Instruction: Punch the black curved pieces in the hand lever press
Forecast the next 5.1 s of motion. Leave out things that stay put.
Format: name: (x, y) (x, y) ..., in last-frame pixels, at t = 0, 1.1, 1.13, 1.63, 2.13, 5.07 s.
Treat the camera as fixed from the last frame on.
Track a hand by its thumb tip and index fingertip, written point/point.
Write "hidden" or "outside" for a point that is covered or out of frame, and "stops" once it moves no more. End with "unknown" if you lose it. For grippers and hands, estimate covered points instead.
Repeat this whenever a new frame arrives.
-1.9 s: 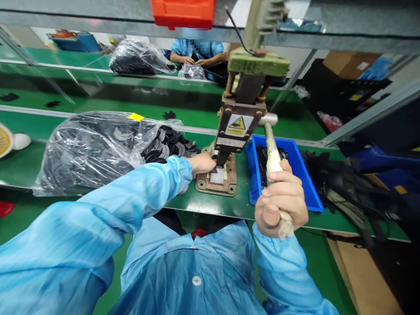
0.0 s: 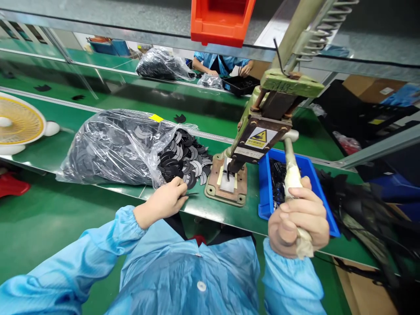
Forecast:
black curved piece: (229, 172) (229, 172) (229, 172) (229, 172) (229, 172) (238, 207)
black curved piece: (188, 195) (218, 165) (218, 165) (223, 165) (222, 165) (222, 210)
left hand: (186, 195)/(184, 196) (221, 170)/(216, 172) (221, 169)/(216, 171) (228, 171)/(220, 172) (228, 169)/(221, 171) (235, 203)/(224, 207)

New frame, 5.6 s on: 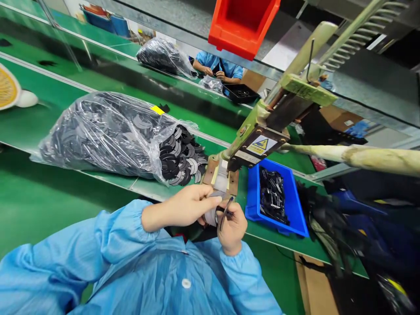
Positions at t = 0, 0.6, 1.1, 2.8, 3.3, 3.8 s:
black curved piece: (225, 212) (220, 202) (214, 194) (222, 136) (222, 136) hidden
small black clip: hidden hidden hidden hidden (270, 205) (288, 205)
left hand: (228, 200)/(213, 208) (222, 191)/(208, 201) (215, 201)/(201, 210) unknown
right hand: (218, 210)/(218, 208) (219, 206)/(218, 202) (216, 207)/(215, 202) (269, 204)/(272, 196) (264, 206)/(270, 206) (284, 202)/(283, 204)

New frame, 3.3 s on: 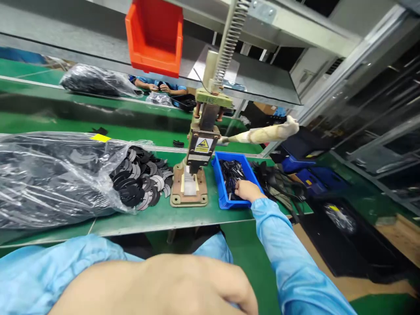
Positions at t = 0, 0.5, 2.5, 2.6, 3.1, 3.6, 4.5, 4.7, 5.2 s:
tape-wrapped press lever: (259, 136) (259, 136) hidden (231, 167) stops
small black clip: (236, 188) (245, 182) (188, 174) (188, 171) hidden hidden hidden hidden hidden
black curved piece: hidden hidden hidden hidden (130, 171) (144, 165) (170, 178) (172, 176) (179, 176)
right hand: (232, 190)/(236, 189) (241, 181)/(242, 183) unknown

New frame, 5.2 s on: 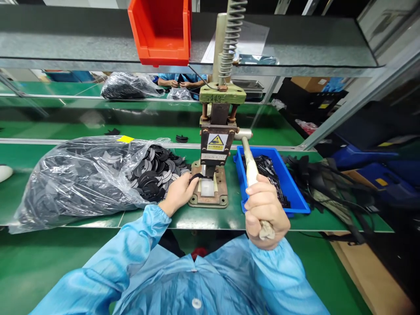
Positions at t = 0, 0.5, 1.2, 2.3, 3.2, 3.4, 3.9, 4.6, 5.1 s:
black curved piece: (196, 176) (199, 174) (204, 171) (207, 178) stops
black curved piece: hidden hidden hidden (186, 166) (197, 173) (197, 170) stops

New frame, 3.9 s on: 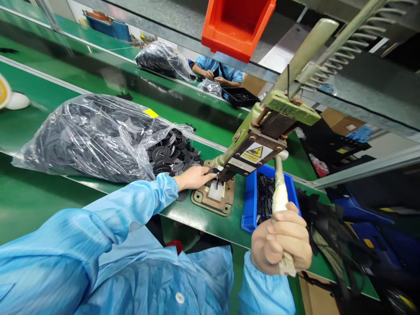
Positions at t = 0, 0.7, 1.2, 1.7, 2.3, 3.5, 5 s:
tape-wrapped press lever: (280, 197) (280, 196) (280, 196) (282, 197) (395, 185) stops
black curved piece: (218, 180) (218, 180) (218, 180) (218, 180) (217, 197) (212, 210) (220, 131)
black curved piece: (213, 171) (214, 172) (213, 172) (213, 172) (204, 187) (205, 215) hidden
left hand: (216, 175)/(213, 178) (216, 174)/(210, 181) (216, 175)/(211, 180) (217, 175)/(205, 183) (208, 193)/(198, 206) (209, 218)/(197, 216) (219, 140)/(217, 139)
right hand: (277, 240)/(269, 243) (277, 240)/(272, 244) (276, 241)/(271, 243) (282, 240)/(279, 242) (222, 207)/(228, 198) (209, 224)/(205, 223) (233, 212)/(229, 210)

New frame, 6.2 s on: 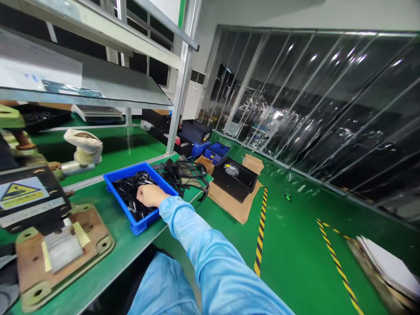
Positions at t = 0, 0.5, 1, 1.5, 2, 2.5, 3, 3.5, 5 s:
tape-wrapped press lever: (80, 157) (80, 157) (80, 157) (80, 157) (80, 157) (63, 146) (86, 189) (91, 191) (93, 191)
small black clip: (139, 193) (141, 189) (65, 279) (83, 278) (47, 263) (54, 225) (47, 230) hidden hidden
right hand: (133, 200)/(139, 197) (141, 194)/(137, 191) (85, 266)/(76, 264) (84, 275)/(65, 284) (87, 267)/(66, 270) (87, 156)/(88, 124) (91, 228)/(102, 231) (94, 231)/(107, 232) (95, 230)/(107, 231)

